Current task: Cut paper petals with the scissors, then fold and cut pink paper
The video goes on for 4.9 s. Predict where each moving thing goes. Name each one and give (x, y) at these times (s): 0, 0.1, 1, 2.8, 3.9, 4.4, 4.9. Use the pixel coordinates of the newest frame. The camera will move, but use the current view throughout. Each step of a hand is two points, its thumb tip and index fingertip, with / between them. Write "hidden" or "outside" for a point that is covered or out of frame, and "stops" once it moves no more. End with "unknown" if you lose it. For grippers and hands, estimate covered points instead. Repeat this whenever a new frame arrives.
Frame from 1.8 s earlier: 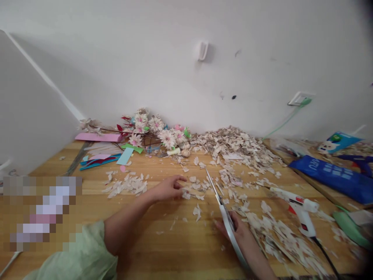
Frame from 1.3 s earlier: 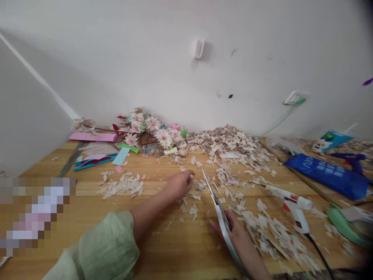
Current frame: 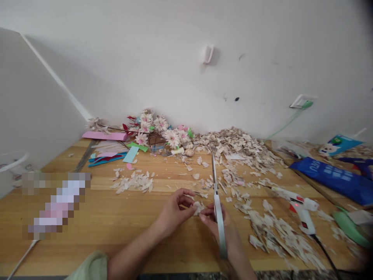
large silver scissors: (217, 201) (216, 201) (233, 200) hidden (168, 176) (172, 176) (176, 176)
white paper petal piece: hidden hidden hidden (155, 189) (158, 193) (155, 154) (144, 141)
left hand: (201, 210)/(194, 197) (201, 208)/(193, 197) (207, 162)/(205, 158) (154, 189)/(157, 180) (158, 196)/(155, 185) (156, 155)/(150, 156) (146, 141)/(137, 141)
right hand: (200, 212)/(209, 208) (200, 212)/(208, 208) (223, 207)/(227, 207) unknown

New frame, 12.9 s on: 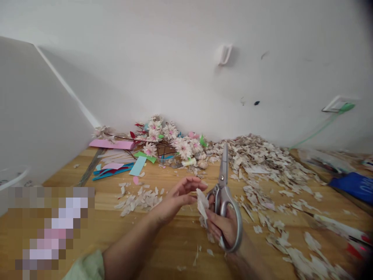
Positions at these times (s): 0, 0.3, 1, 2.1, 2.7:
large silver scissors: (223, 194) (226, 194) (230, 192) hidden (226, 193)
white paper petal piece: (202, 203) (205, 195) (200, 191) stops
left hand: (200, 198)/(200, 183) (210, 201)/(200, 186) (205, 199)/(195, 182) (200, 197)/(197, 181) (200, 194)/(193, 177)
right hand: (204, 207)/(208, 204) (203, 205)/(215, 202) (209, 200)/(218, 198) unknown

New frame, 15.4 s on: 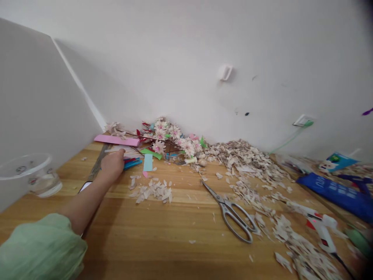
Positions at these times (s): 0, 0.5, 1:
left hand: (124, 159)/(125, 153) (126, 158)/(122, 155) (164, 162)/(157, 163)

